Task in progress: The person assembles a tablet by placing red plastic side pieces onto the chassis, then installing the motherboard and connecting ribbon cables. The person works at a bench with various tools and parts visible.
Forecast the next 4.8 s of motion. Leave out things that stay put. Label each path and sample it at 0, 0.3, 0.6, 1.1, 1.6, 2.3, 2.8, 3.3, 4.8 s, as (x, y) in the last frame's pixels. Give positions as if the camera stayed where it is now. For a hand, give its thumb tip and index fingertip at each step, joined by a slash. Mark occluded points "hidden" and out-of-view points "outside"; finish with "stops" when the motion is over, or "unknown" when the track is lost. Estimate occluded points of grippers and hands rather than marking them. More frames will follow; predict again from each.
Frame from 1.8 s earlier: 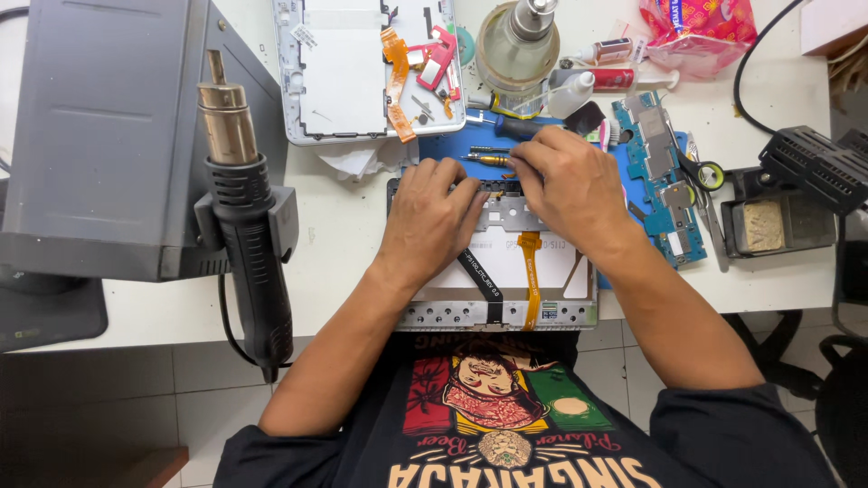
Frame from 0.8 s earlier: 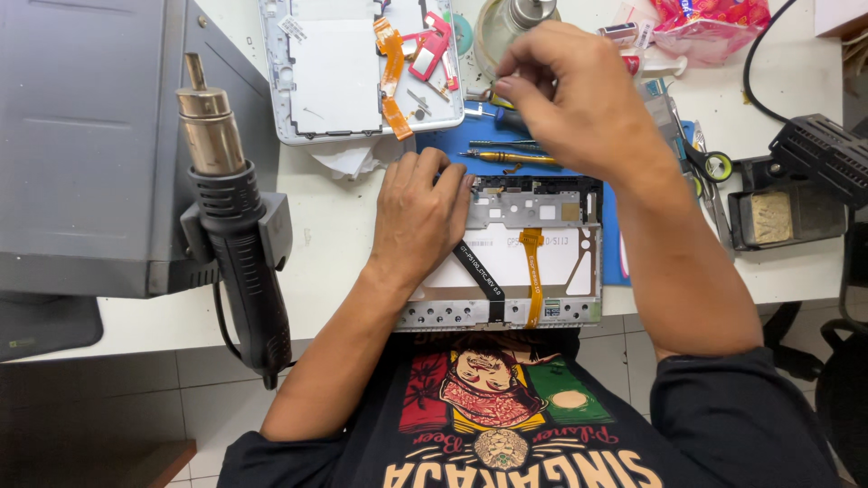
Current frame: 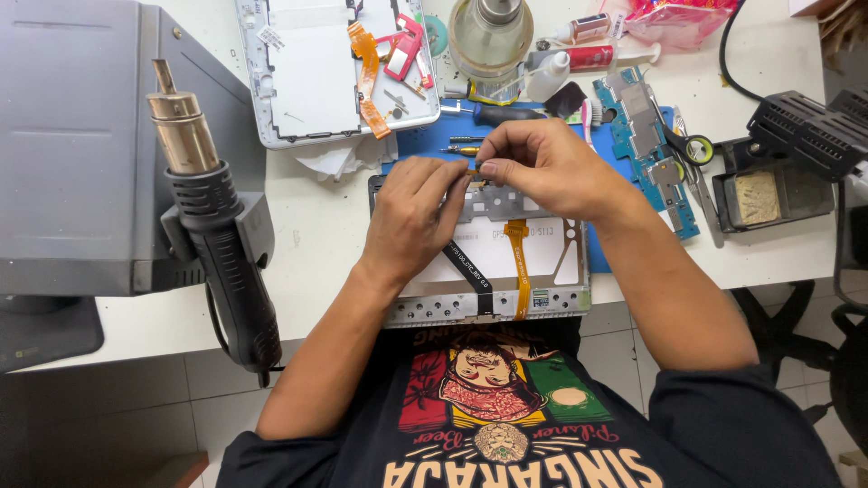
gold precision screwdriver: (462, 150) (462, 150) (462, 150) (462, 150) (462, 150) (462, 150) (462, 150) (462, 150) (491, 155)
left hand: (466, 177)/(472, 166) (459, 173)/(466, 175) (459, 178)/(464, 190) (452, 178)/(456, 195) (453, 174)/(465, 186) (467, 184)/(463, 184) (474, 184)/(474, 183) (475, 194)/(474, 186) (373, 194)/(387, 166)
right hand: (483, 166)/(479, 167) (477, 165)/(474, 165) (473, 164)/(468, 168) (468, 170)/(463, 171) (470, 169)/(466, 170) (496, 159)/(485, 152) (496, 162)/(485, 151) (493, 166)/(484, 153) (532, 147)/(507, 151)

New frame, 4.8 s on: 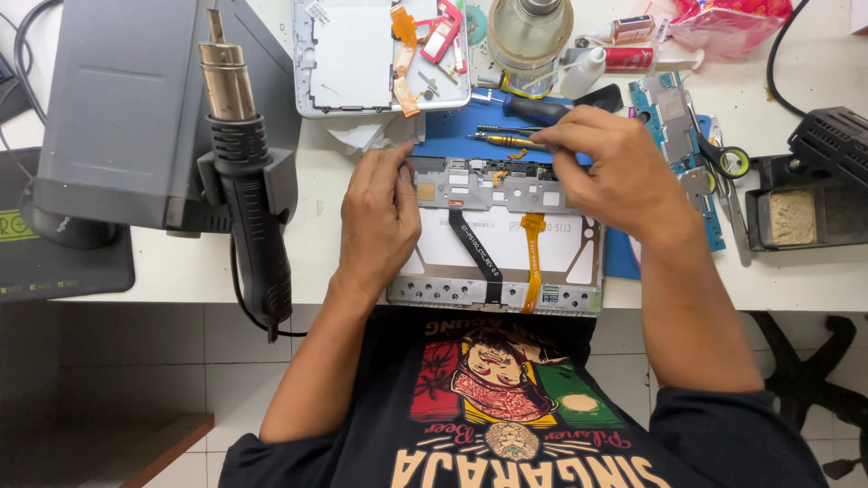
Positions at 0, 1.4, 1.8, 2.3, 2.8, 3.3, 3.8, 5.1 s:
red plastic speaker side piece: (442, 33) (442, 33) (440, 32) (449, 34) (502, 95) (512, 157) (542, 163) (615, 185)
gold precision screwdriver: (515, 142) (490, 137) (516, 142) stops
left hand: (396, 169)/(413, 145) (443, 166)/(447, 154) (442, 161)/(446, 152) (438, 159)/(437, 142) (433, 155)/(441, 141) (482, 182)/(493, 151) (533, 193)/(534, 153) (547, 211)/(564, 170)
right hand: (558, 140)/(533, 142) (486, 117)/(480, 106) (442, 50)/(472, 6) (441, 26)/(463, 29) (528, 84)/(533, 76) (537, 145)/(536, 126) (547, 175)/(552, 138) (630, 185)/(624, 161)

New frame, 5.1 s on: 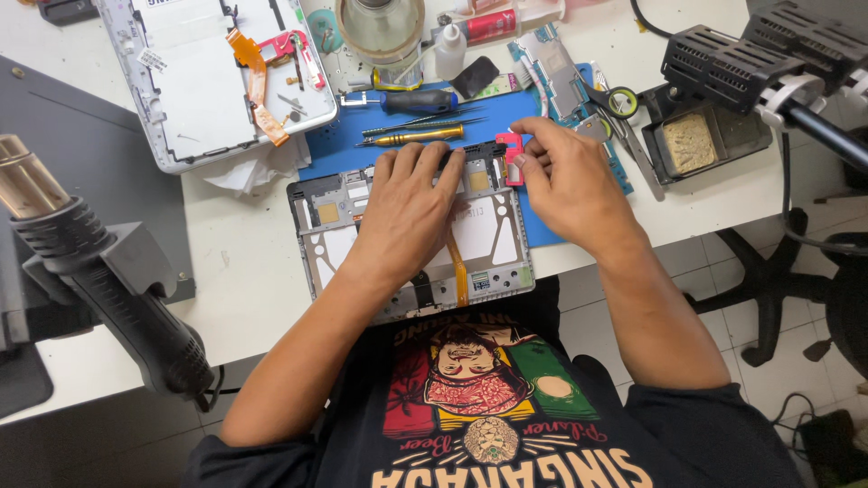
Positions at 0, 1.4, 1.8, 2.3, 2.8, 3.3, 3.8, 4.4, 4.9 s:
left hand: (457, 198)/(460, 154) (456, 199)/(459, 150) (456, 200)/(458, 151) (456, 200)/(459, 151) (471, 193)/(468, 163) (487, 176)/(479, 177) (477, 173)/(469, 176) (466, 170)/(485, 148) (464, 172)/(483, 150)
right hand: (525, 154)/(513, 132) (496, 167)/(502, 143) (496, 170)/(494, 145) (501, 183)/(497, 143) (505, 185)/(498, 144) (509, 186)/(497, 144) (503, 177)/(494, 151) (506, 178)/(498, 150) (511, 167)/(498, 151)

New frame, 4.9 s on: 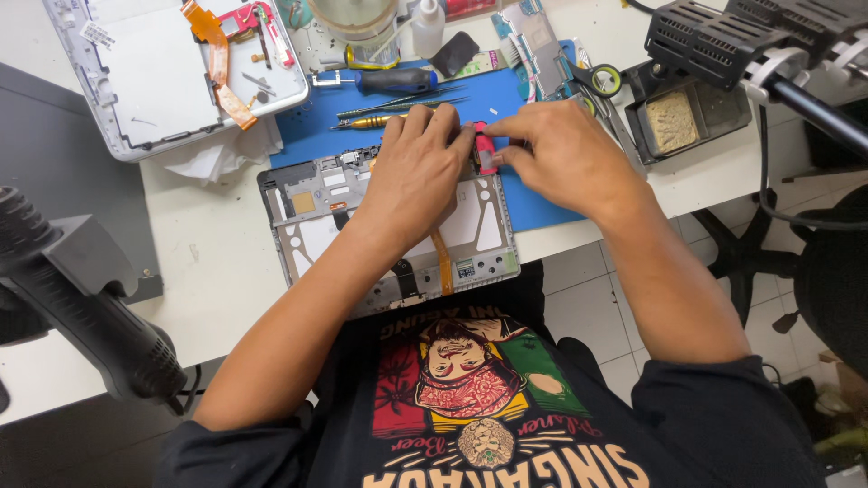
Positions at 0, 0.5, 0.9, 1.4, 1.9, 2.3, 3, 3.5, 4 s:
red plastic side piece with long arm: (250, 16) (250, 16) (250, 16) (250, 16) (250, 16) (250, 16) (249, 20) (262, 12) (299, 144)
tablet chassis with ribbon cables: (389, 222) (390, 221) (391, 222) (389, 226) (389, 227) (391, 228) (371, 234) (365, 239) (365, 254)
left hand: (449, 156)/(468, 132) (448, 158)/(471, 139) (439, 166)/(468, 134) (405, 175)/(418, 147) (395, 180)/(405, 154) (422, 193)/(427, 165) (332, 201)/(329, 174) (309, 199)/(304, 166) (248, 209)/(238, 169)
right hand: (497, 149)/(484, 132) (494, 159)/(485, 147) (493, 146)/(483, 140) (486, 149)/(473, 132) (495, 150)/(483, 136) (493, 132)/(472, 104) (264, 24)/(268, 4) (278, 22)/(286, 9) (312, 131)/(303, 127)

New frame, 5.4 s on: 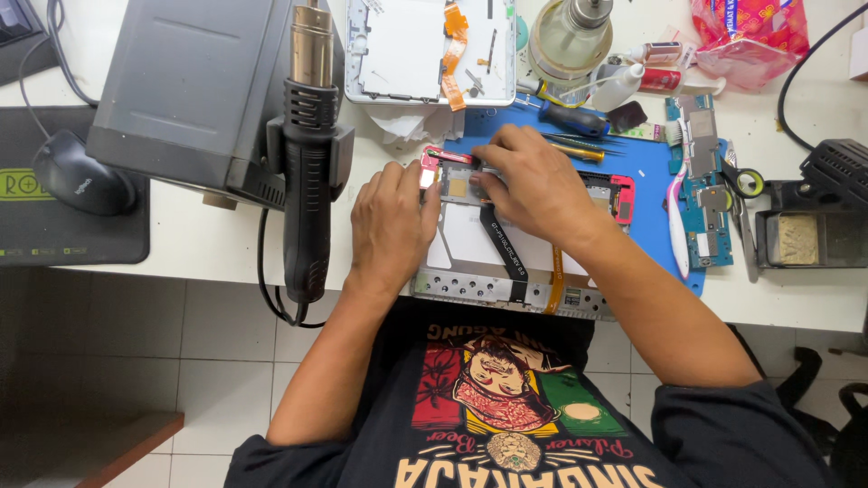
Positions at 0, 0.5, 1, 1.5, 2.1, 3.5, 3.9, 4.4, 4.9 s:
right hand: (480, 176)/(476, 156) (475, 168)/(473, 160) (473, 158)/(471, 159) (473, 157)/(471, 161) (479, 169)/(459, 159) (458, 163)/(455, 159) (457, 159)/(454, 157) (452, 152)/(457, 152) (454, 148)/(456, 148)

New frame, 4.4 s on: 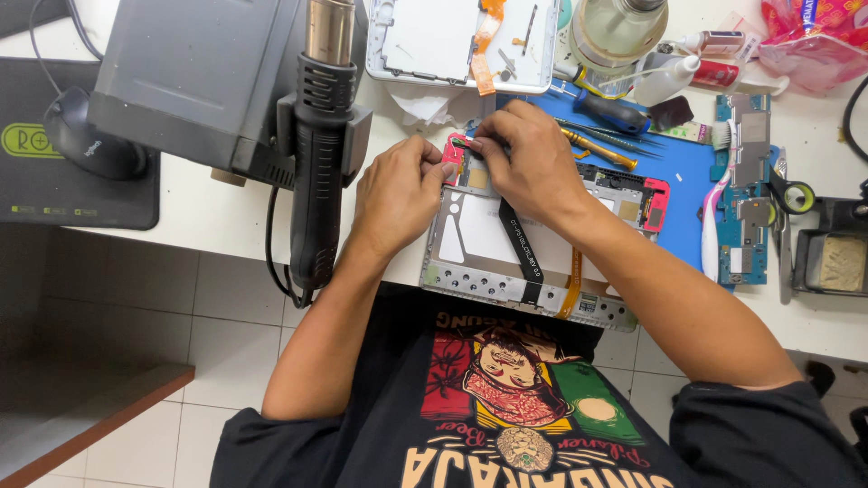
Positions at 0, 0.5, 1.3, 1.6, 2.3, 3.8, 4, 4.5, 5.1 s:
left hand: (446, 164)/(438, 163) (445, 163)/(438, 163) (447, 162)/(440, 170) (451, 163)/(440, 173) (453, 164)/(451, 164) (453, 163)/(460, 140) (452, 161)/(457, 133) (454, 166)/(444, 148) (453, 168)/(442, 158)
right hand: (475, 140)/(480, 141) (477, 136)/(480, 136) (479, 140)/(477, 139) (479, 140)/(479, 139) (480, 145)/(481, 144) (515, 149)/(499, 156) (523, 156)/(497, 161) stops

